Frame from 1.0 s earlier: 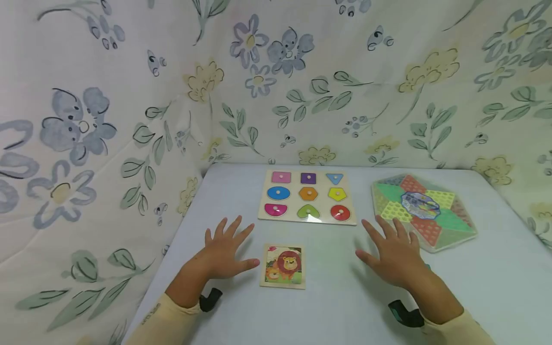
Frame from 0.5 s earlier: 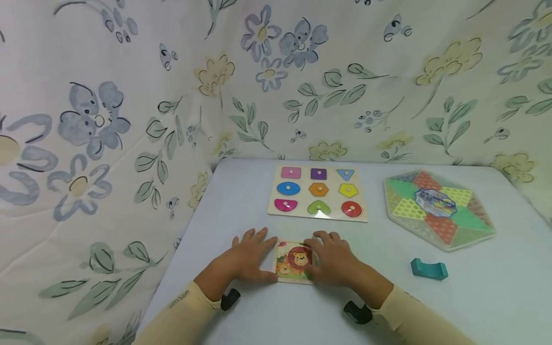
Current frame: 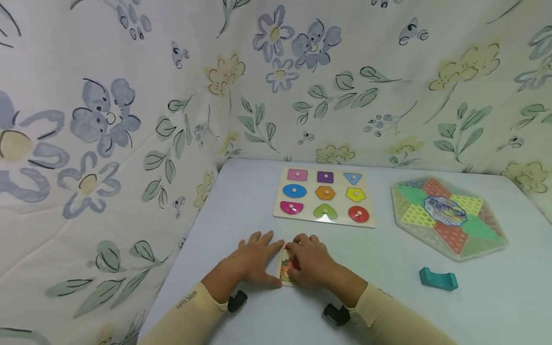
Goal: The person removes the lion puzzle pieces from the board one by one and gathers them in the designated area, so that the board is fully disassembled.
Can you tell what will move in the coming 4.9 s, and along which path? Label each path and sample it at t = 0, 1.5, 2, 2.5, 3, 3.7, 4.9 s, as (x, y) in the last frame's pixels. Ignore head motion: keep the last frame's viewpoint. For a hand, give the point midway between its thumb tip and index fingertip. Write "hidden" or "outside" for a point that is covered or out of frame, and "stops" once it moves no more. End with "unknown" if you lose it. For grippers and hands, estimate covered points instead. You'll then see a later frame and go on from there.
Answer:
cream puzzle piece with pink mark: hidden (288, 249) (288, 249) (287, 250) (288, 249) (288, 246) (333, 257)
right hand: (286, 261) (285, 260) (285, 261) (285, 255) (284, 255) (284, 253) (331, 256)

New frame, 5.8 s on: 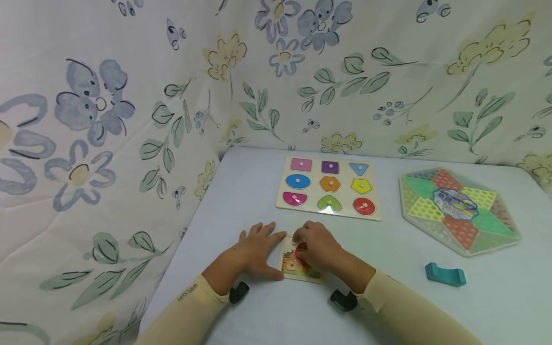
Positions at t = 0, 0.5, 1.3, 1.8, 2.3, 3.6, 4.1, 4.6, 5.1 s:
cream puzzle piece with top of mane: (300, 244) (305, 244) (354, 252) (355, 253) hidden (359, 254) stops
dark green and red corner puzzle piece: (314, 246) (314, 246) (314, 246) (314, 246) (314, 246) (370, 255) (379, 258) stops
right hand: (295, 252) (304, 242) (354, 254) (352, 252) (311, 254) (367, 252) (375, 256) (302, 254) (286, 261)

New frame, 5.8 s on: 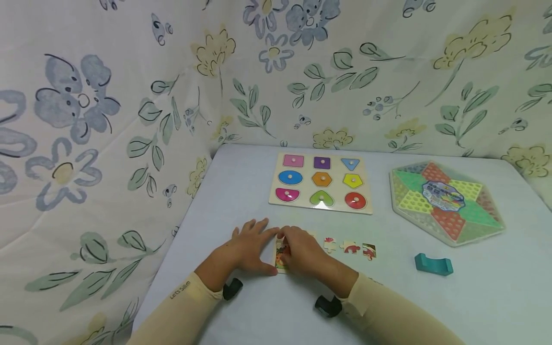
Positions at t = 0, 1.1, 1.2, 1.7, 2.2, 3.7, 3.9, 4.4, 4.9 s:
puzzle piece with top of cub's head: (282, 245) (328, 260) (328, 261) hidden hidden (331, 263) stops
red mane center puzzle piece: (295, 252) (295, 252) (295, 252) (295, 252) (294, 249) (349, 264) stops
right hand: (278, 252) (327, 262) (326, 262) (315, 255) (291, 256) (347, 262) (347, 263) (335, 259) (300, 260)

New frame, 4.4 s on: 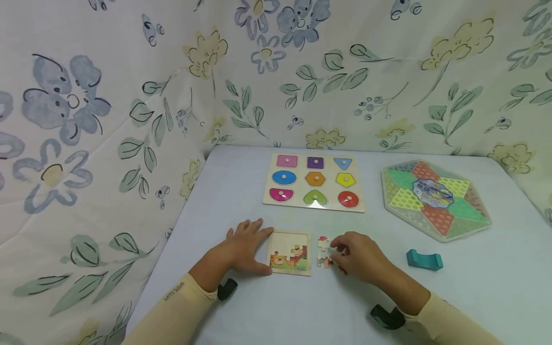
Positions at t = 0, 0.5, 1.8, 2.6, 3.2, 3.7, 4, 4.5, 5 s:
lion face puzzle piece: (299, 251) (298, 250) (364, 266) (369, 267) stops
green grass corner puzzle piece: (302, 265) (302, 265) (302, 265) (307, 258) (313, 256) (373, 283) (376, 292) (370, 285) hidden
right hand: (329, 257) (295, 259) (366, 269) (306, 259) (308, 260) (366, 291) (370, 298) (362, 290) (298, 260)

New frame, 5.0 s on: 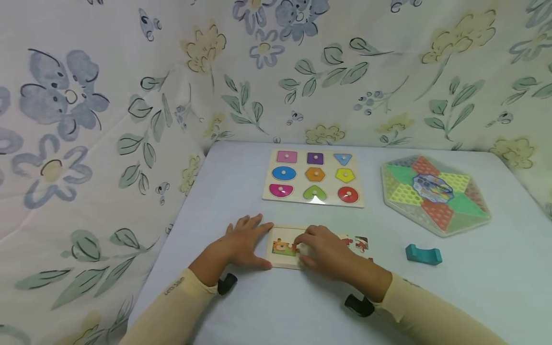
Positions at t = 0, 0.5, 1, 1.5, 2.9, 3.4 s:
green and orange edge puzzle piece: (290, 249) (286, 248) (287, 246) (310, 247) hidden hidden
right hand: (297, 255) (280, 253) (284, 253) (307, 252) (289, 251) (275, 254)

